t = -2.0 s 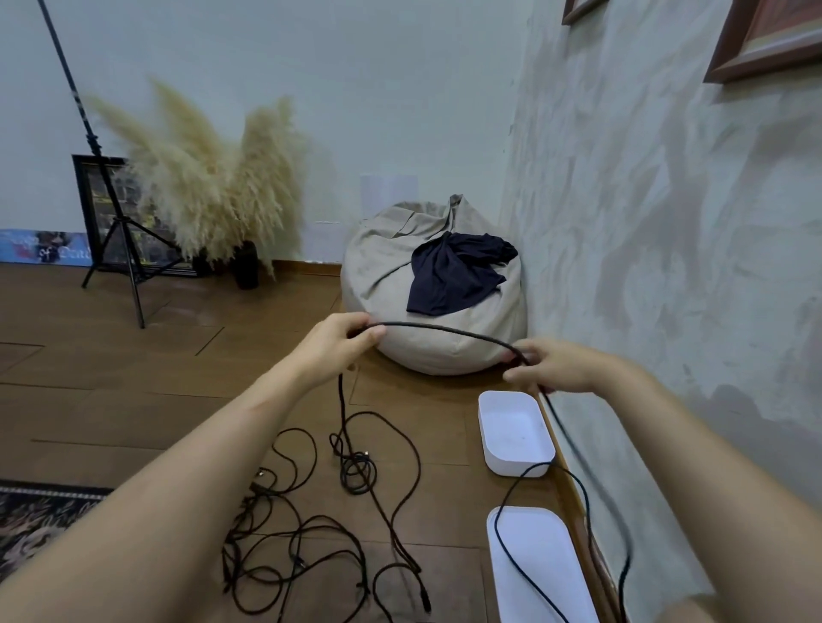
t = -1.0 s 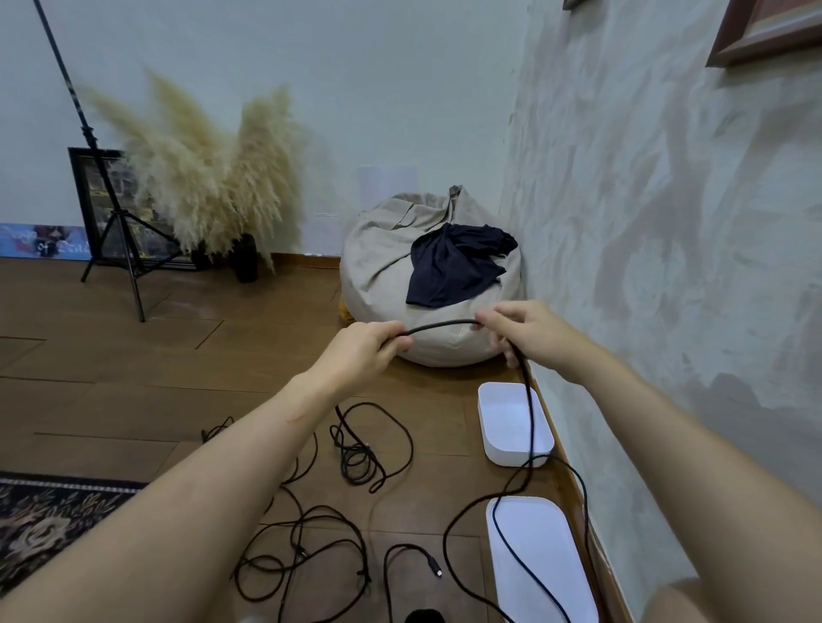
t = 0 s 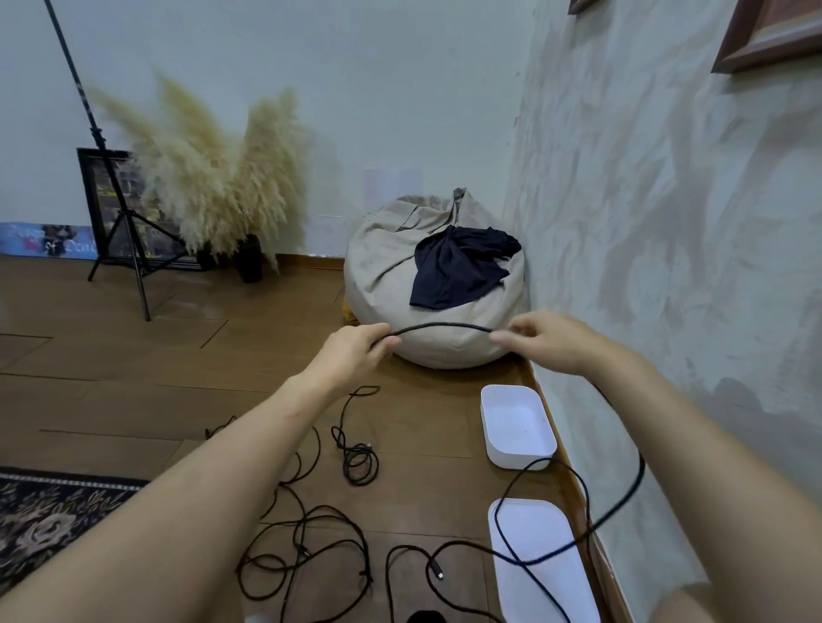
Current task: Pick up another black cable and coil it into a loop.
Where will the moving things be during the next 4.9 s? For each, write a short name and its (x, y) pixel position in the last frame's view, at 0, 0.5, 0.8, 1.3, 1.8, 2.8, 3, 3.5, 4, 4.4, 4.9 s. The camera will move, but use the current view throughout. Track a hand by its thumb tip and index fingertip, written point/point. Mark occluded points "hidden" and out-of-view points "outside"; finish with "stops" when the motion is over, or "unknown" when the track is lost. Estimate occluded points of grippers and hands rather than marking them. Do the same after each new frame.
long black cable: (443, 324) (444, 334) (442, 345) (453, 330) (445, 338) (464, 286) (455, 321) (449, 331) (459, 324) (441, 346) (441, 339)
left hand: (396, 336)/(384, 353) (371, 342)/(366, 361) (436, 347)/(420, 360) (447, 331)/(430, 346) (434, 340)/(417, 356) (393, 336)/(385, 359) (423, 328)/(417, 346) (420, 337)/(415, 351) (402, 354)/(393, 374) (423, 358)/(410, 371) (400, 353)/(399, 354)
right hand: (490, 332)/(508, 353) (515, 339)/(515, 342) (443, 355)/(448, 370) (453, 344)/(465, 356) (456, 348)/(455, 330) (527, 309)/(527, 314) (464, 343)/(465, 308) (467, 338)/(463, 336) (494, 339)/(491, 323) (471, 333)/(476, 352) (487, 346)/(492, 363)

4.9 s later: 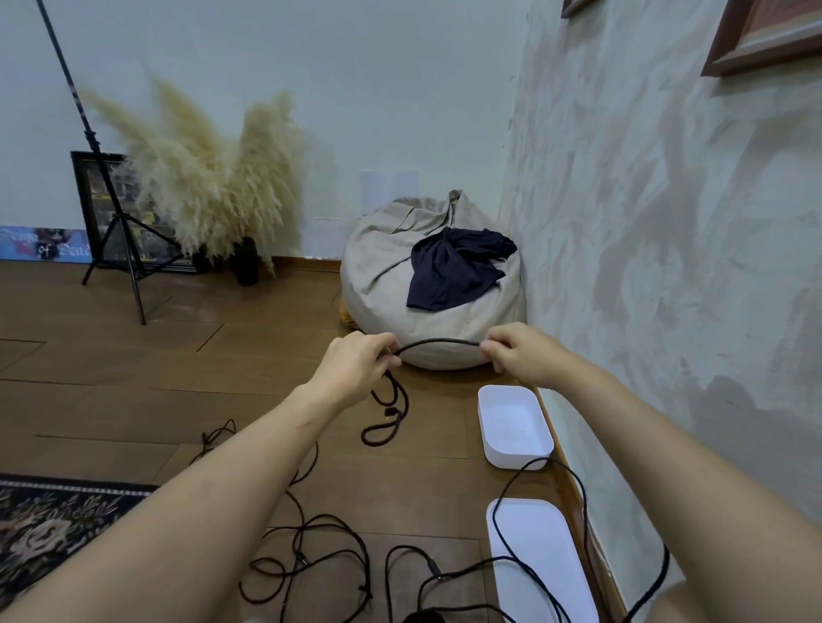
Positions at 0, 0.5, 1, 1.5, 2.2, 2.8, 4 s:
long black cable: (438, 340) (438, 370) (426, 394) (448, 358) (445, 351) (437, 358) (425, 365)
left hand: (397, 355)/(396, 355) (423, 374)/(429, 371) (357, 359)/(366, 352) (444, 384)/(440, 395) (422, 366)/(426, 374) (427, 365)/(423, 375) (382, 365)/(391, 368)
right hand: (483, 346)/(489, 363) (448, 354)/(450, 363) (468, 359)/(469, 372) (471, 333)/(468, 347) (449, 363)/(460, 366) (439, 371)/(435, 357) (456, 355)/(453, 363)

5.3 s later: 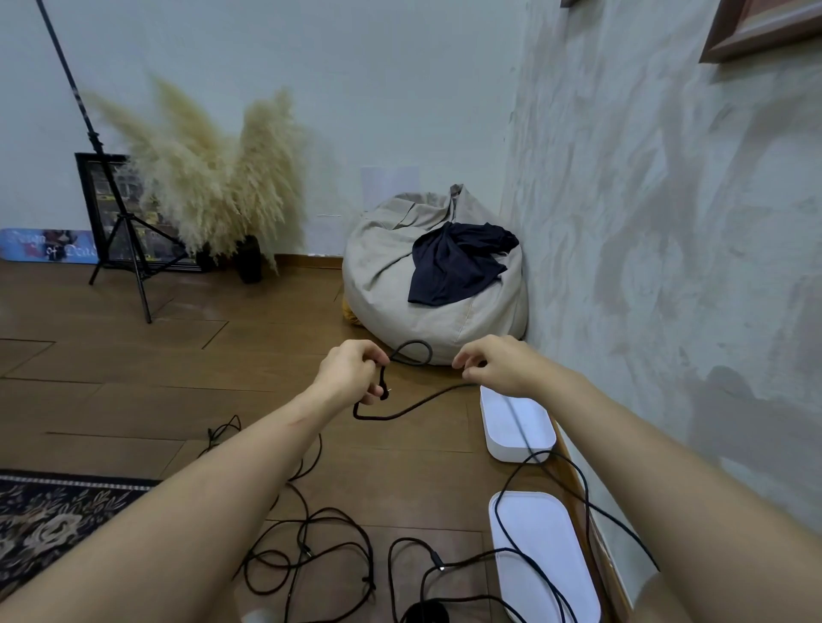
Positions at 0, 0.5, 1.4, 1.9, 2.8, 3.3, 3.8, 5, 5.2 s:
long black cable: (424, 401) (420, 383) (429, 351) (427, 348) (440, 332) (423, 315) (424, 331) (444, 307) (439, 304)
left hand: (359, 360)/(384, 363) (407, 351)/(427, 347) (424, 358)/(428, 336) (418, 355)/(421, 337) (407, 344)/(395, 358) (415, 331)/(405, 351) (416, 330)/(422, 350) (435, 340)/(450, 341) (436, 335)/(453, 330)
right hand: (466, 371)/(452, 366) (414, 367)/(425, 348) (437, 356)/(423, 349) (447, 344)/(429, 348) (462, 323)/(461, 340) (441, 313)/(440, 331) (429, 327)/(424, 341) (467, 294)/(460, 297) (463, 293)/(462, 295)

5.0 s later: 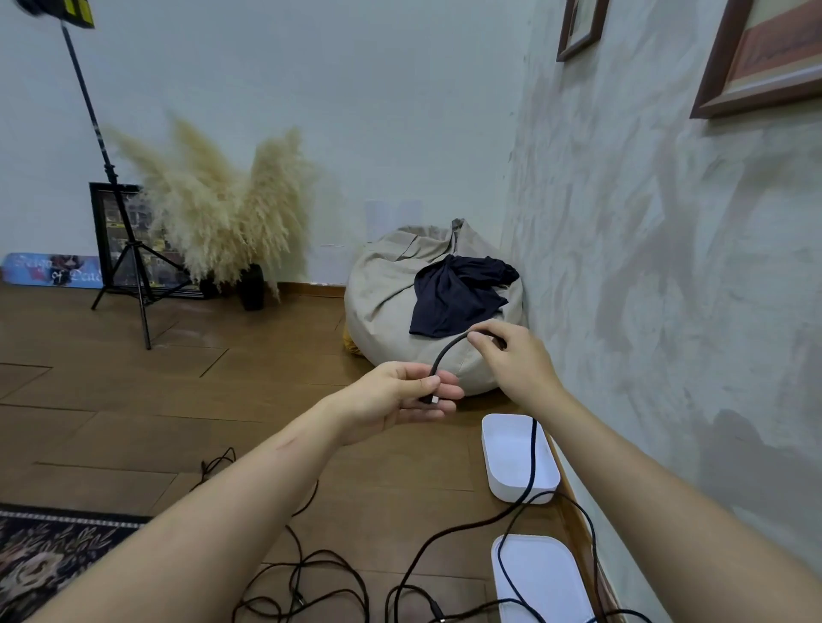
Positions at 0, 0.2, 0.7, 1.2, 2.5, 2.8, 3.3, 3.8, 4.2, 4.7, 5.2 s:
long black cable: (448, 346) (444, 342) (415, 380) (422, 379) (451, 386) (450, 367) (415, 355) (417, 378) (438, 376) (445, 380) (442, 372)
left hand: (439, 379)/(454, 380) (441, 374)/(457, 369) (408, 334)/(411, 329) (436, 359)/(442, 364) (445, 400)/(443, 416) (450, 387)/(464, 390) (416, 334)/(432, 331) (417, 369)/(425, 375) (438, 365)/(455, 382) (456, 393)/(463, 405) (454, 377)/(464, 381)
right hand: (471, 332)/(465, 336) (468, 331)/(466, 334) (410, 394)/(396, 382) (434, 377)/(430, 385) (463, 368)/(466, 379) (464, 340)/(460, 349) (411, 389)/(398, 386) (437, 381)/(438, 400) (459, 349)/(446, 359) (454, 355)/(444, 363) (474, 344)/(467, 343)

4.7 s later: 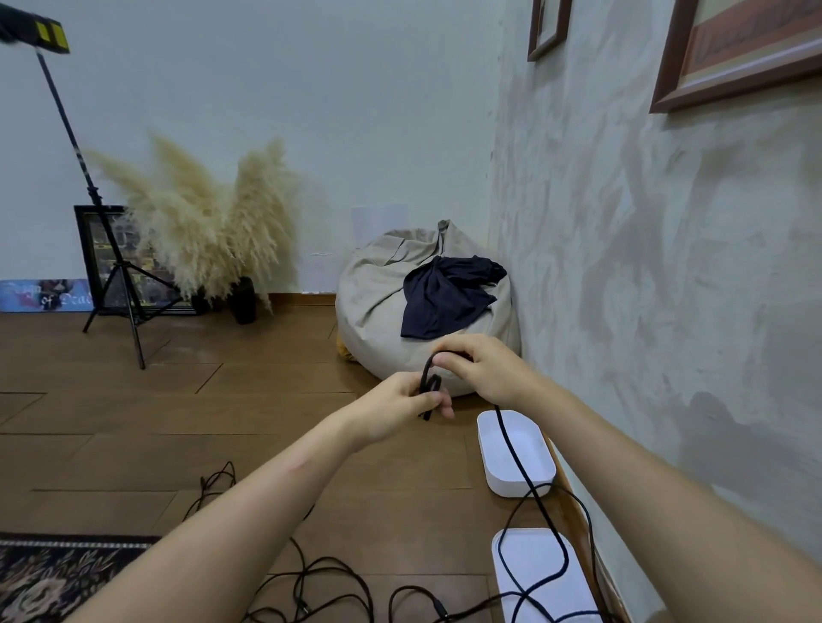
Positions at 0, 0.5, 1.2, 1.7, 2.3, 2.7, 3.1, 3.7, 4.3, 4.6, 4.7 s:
long black cable: (428, 380) (423, 373) (393, 355) (411, 373) (420, 370) (424, 374) (424, 360) (406, 349) (403, 363) (415, 371) (417, 356)
left hand: (438, 392)/(447, 404) (435, 377)/(445, 381) (398, 335)/(408, 334) (422, 357)/(435, 374) (430, 379)/(438, 390) (432, 383)/(445, 383) (430, 366)/(447, 365) (410, 338)/(425, 333) (411, 367)/(426, 372) (426, 353)/(444, 366) (430, 357)/(440, 367)
right hand: (435, 356)/(426, 364) (453, 343)/(447, 343) (395, 387)/(381, 380) (421, 373)/(420, 385) (428, 363)/(436, 366) (440, 345)/(442, 351) (444, 338)/(433, 337) (404, 371)/(395, 383) (417, 375)/(408, 383) (431, 354)/(422, 356) (432, 348)/(425, 353)

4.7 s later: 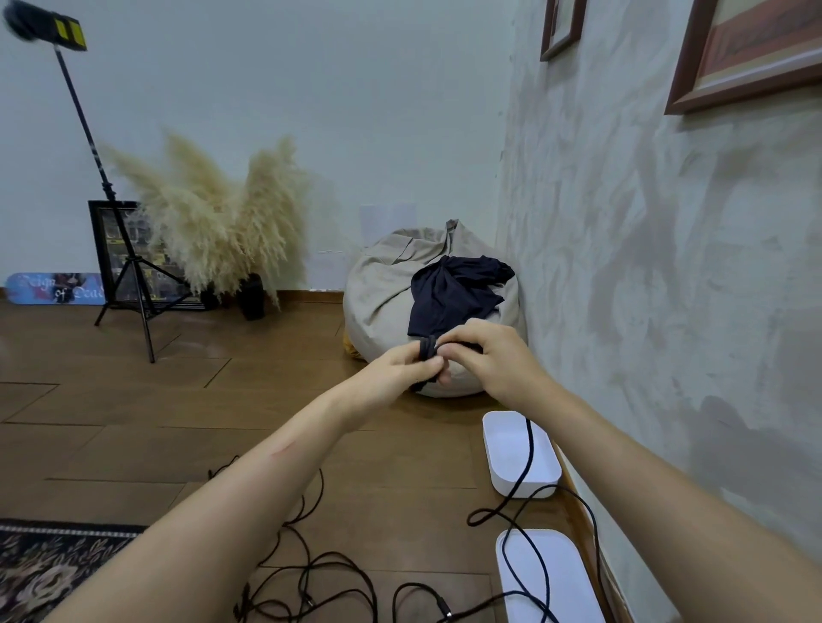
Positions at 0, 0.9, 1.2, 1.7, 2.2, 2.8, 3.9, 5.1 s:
long black cable: (426, 355) (433, 370) (434, 371) (433, 360) (420, 347) (402, 332) (439, 387) (447, 384)
left hand: (440, 355)/(450, 366) (440, 370)/(451, 390) (447, 370)/(458, 391) (445, 369)/(455, 379) (429, 335)/(443, 338) (413, 335)/(421, 336) (446, 379)/(457, 400) (460, 380)/(468, 401)
right hand: (442, 347)/(435, 351) (451, 341)/(448, 344) (452, 336)/(446, 339) (457, 337)/(437, 327) (421, 365)/(407, 348) (405, 394)/(404, 408) (449, 362)/(458, 362) (458, 351)/(452, 353)

